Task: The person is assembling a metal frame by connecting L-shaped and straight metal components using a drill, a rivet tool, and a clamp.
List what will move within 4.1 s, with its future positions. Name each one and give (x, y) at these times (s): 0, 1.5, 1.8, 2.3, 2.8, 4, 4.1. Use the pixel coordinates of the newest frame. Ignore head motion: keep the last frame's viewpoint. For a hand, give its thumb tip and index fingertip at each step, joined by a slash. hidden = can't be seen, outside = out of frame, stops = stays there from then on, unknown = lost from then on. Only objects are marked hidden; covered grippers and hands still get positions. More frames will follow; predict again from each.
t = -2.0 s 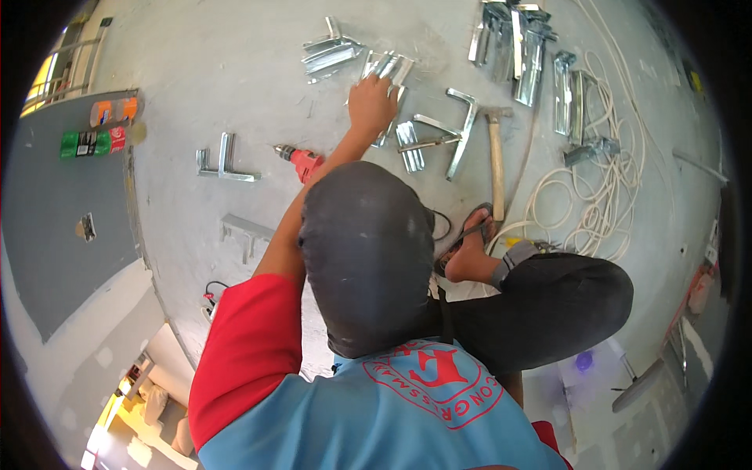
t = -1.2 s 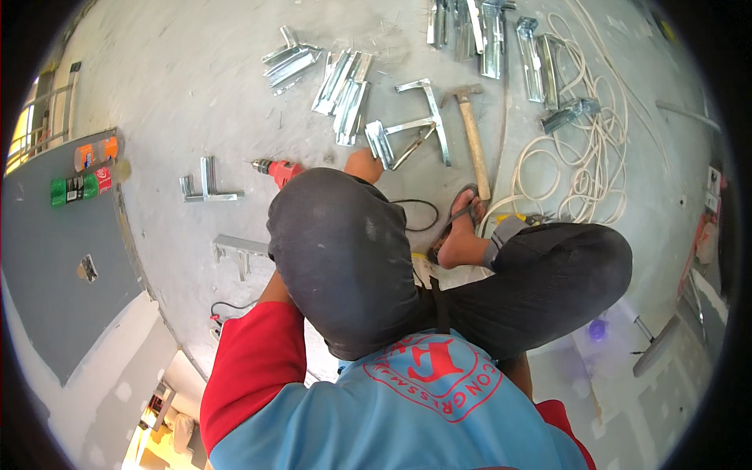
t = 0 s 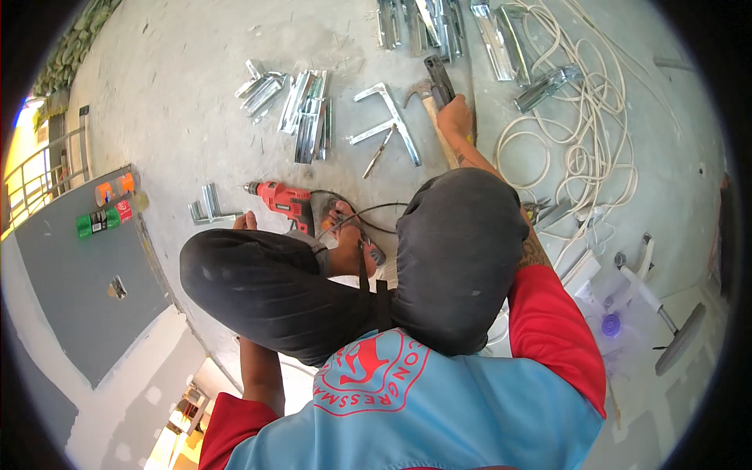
yellow-handled rivet gun: (444, 94) (505, 132) (492, 162) (491, 157) (477, 145) (466, 192) (465, 192)
small blind rivet: hidden (329, 125) (319, 100) hidden hidden (329, 100) (335, 100)
left hand: (253, 221)/(250, 227) (305, 98)/(330, 75) (301, 111)/(313, 87) (364, 144)/(387, 132) (424, 177)/(431, 166) (302, 119)/(302, 78) (304, 123)/(306, 89)
right hand: (442, 108)/(456, 101) (460, 178)/(445, 159) (509, 175)/(455, 146) (493, 177)/(458, 153) (478, 170)/(488, 133) (500, 182)/(423, 203) (500, 182)/(423, 203)

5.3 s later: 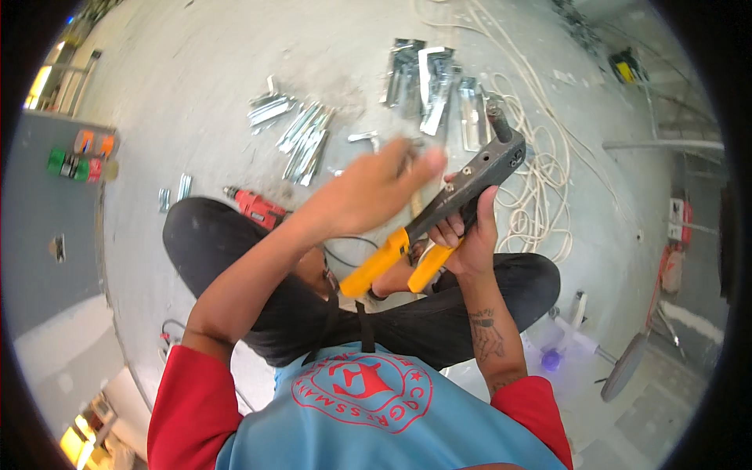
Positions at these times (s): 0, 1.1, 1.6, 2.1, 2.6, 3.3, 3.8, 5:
yellow-handled rivet gun: (449, 204) (403, 202) (396, 209) (405, 203) (400, 204) (393, 197) (394, 195) (393, 187)
left hand: (436, 190)/(413, 166) (382, 201)/(388, 213) (375, 210)/(395, 220) (394, 216)/(412, 229) (392, 218)/(412, 231) (379, 201)/(403, 206) (386, 207)/(399, 218) (386, 206)/(400, 217)
right hand: (497, 188)/(442, 177) (398, 184)/(398, 188) (388, 190)/(390, 195) (388, 196)/(396, 204) (383, 199)/(387, 207) (379, 191)/(387, 207) (384, 190)/(405, 203) (392, 176)/(401, 197)

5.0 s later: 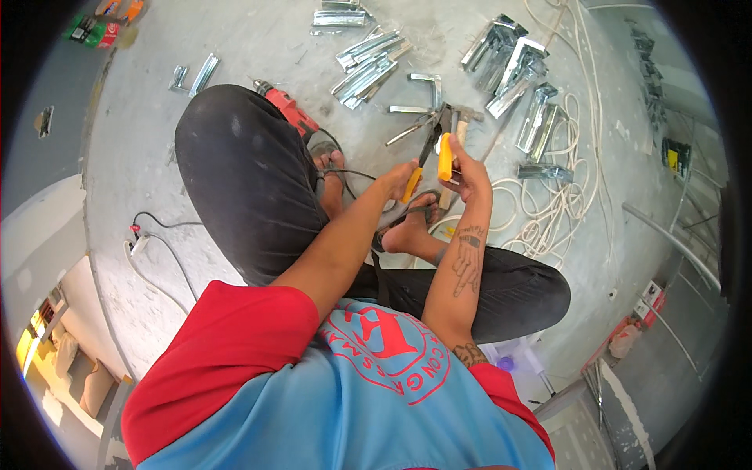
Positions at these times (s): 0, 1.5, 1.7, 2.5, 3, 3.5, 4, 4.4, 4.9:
yellow-handled rivet gun: (436, 147) (428, 155) (428, 148) (429, 150) (433, 155) (426, 152) (456, 162) (481, 191) (492, 193)
left hand: (418, 160)/(428, 177) (419, 165)/(428, 178) (419, 165)/(431, 176) (407, 154)/(424, 169) (420, 160)/(425, 175) (398, 146)/(417, 169) (418, 158)/(412, 160) (404, 149)/(392, 132) (394, 142)/(386, 134)
right hand: (446, 139)/(440, 160) (416, 141)/(418, 160) (409, 140)/(420, 161) (412, 141)/(414, 159) (436, 138)/(437, 157) (414, 140)/(412, 155) (440, 152)/(439, 168) (468, 177)/(474, 200) (401, 148)/(402, 148)

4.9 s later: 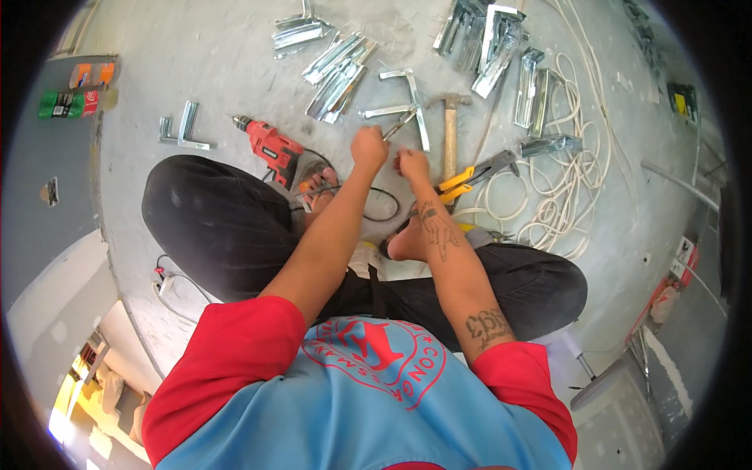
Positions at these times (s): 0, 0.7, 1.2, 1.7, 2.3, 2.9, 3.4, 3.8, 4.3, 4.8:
F-shaped metal frame: (412, 107) (407, 110) (407, 110) (475, 85) (466, 81) outside outside outside outside (584, 142)
locking C-clamp pliers: (396, 128) (396, 134) (378, 152) (378, 149) (385, 231) (377, 162) (423, 141) (495, 228) (520, 246) (624, 284)
left hand: (387, 145)/(377, 138) (398, 153)/(388, 158) (379, 174)/(368, 170) (392, 155)/(380, 151) (467, 101)/(456, 116) (405, 36)/(329, 23) (424, 47)/outside outside (425, 10)/outside (556, 183)/(446, 113)
right hand: (397, 149)/(398, 148) (418, 149)/(428, 148) (414, 133)/(419, 132) (441, 119)/(429, 95) (424, 106)/(413, 89) (360, 180)/(390, 174) (410, 136)/(407, 139) (455, 209)/(456, 182) (478, 228)/(484, 190) (500, 219)/(539, 179)

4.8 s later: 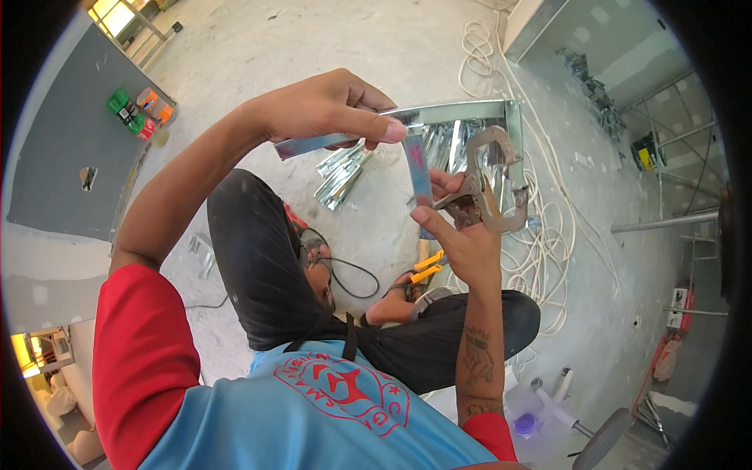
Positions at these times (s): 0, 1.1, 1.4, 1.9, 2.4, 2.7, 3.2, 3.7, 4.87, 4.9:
F-shaped metal frame: (414, 125) (412, 108) (384, 105) (378, 113) (410, 122) (402, 119) (400, 122) (403, 123) (406, 134) (406, 137)
locking C-clamp pliers: (482, 188) (513, 226) (374, 307) (395, 300) (406, 188) (401, 181) (400, 179) (401, 177) (403, 182) (404, 183)
left hand: (403, 138)/(380, 146) (402, 128)/(390, 120) (364, 87)/(372, 118) (354, 87)/(374, 127) (393, 118)/(392, 141) (388, 125)/(384, 143) (386, 136)/(377, 153) (383, 138)/(382, 150) (380, 155)/(393, 139) (381, 156)/(393, 139)
right hand: (422, 211)/(445, 187) (457, 225)/(465, 219) (363, 319)/(360, 309) (382, 319)/(379, 299) (394, 227)/(396, 228) (391, 217)/(394, 228) (385, 198)/(390, 220) (371, 201)/(389, 210) (383, 190)/(406, 221) (383, 191)/(406, 222)

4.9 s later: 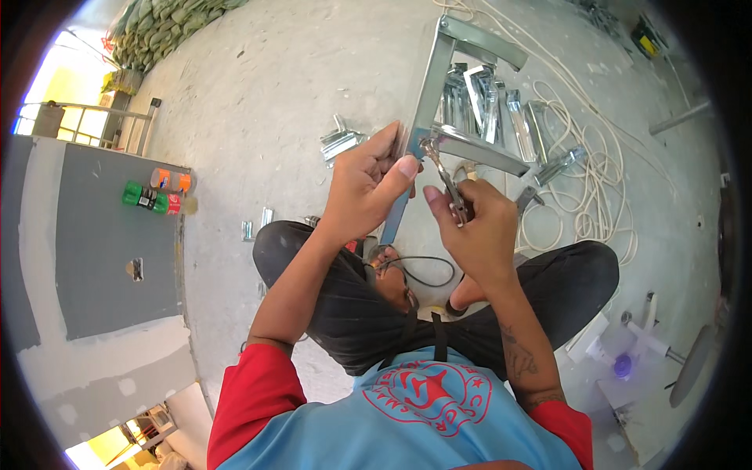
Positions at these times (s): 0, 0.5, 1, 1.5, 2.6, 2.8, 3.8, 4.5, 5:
F-shaped metal frame: (429, 128) (430, 125) (463, 150) (499, 155) (492, 198) (469, 187) (437, 212) (440, 203) (440, 203)
locking C-clamp pliers: (447, 180) (444, 178) (434, 213) (432, 221) (403, 231) (400, 216) (417, 200) (416, 189) (416, 189)
red electric drill: (354, 246) (354, 246) (354, 246) (354, 246) (354, 246) (354, 246) (354, 246) (340, 234) (336, 228)
left hand: (412, 160)/(416, 134) (413, 156)/(424, 132) (422, 164)/(432, 139) (424, 143)/(444, 169) (453, 185)/(455, 155) (437, 171)/(437, 162) (434, 205)/(432, 203) (336, 232)/(322, 243) (333, 200)/(331, 206)
right hand: (427, 191)/(462, 212) (430, 199)/(461, 216) (481, 225)/(522, 177) (481, 219)/(500, 216) (501, 225)/(500, 169) (504, 192)/(503, 151) (505, 221)/(520, 229) (478, 220)/(489, 201) (621, 198)/(626, 184)

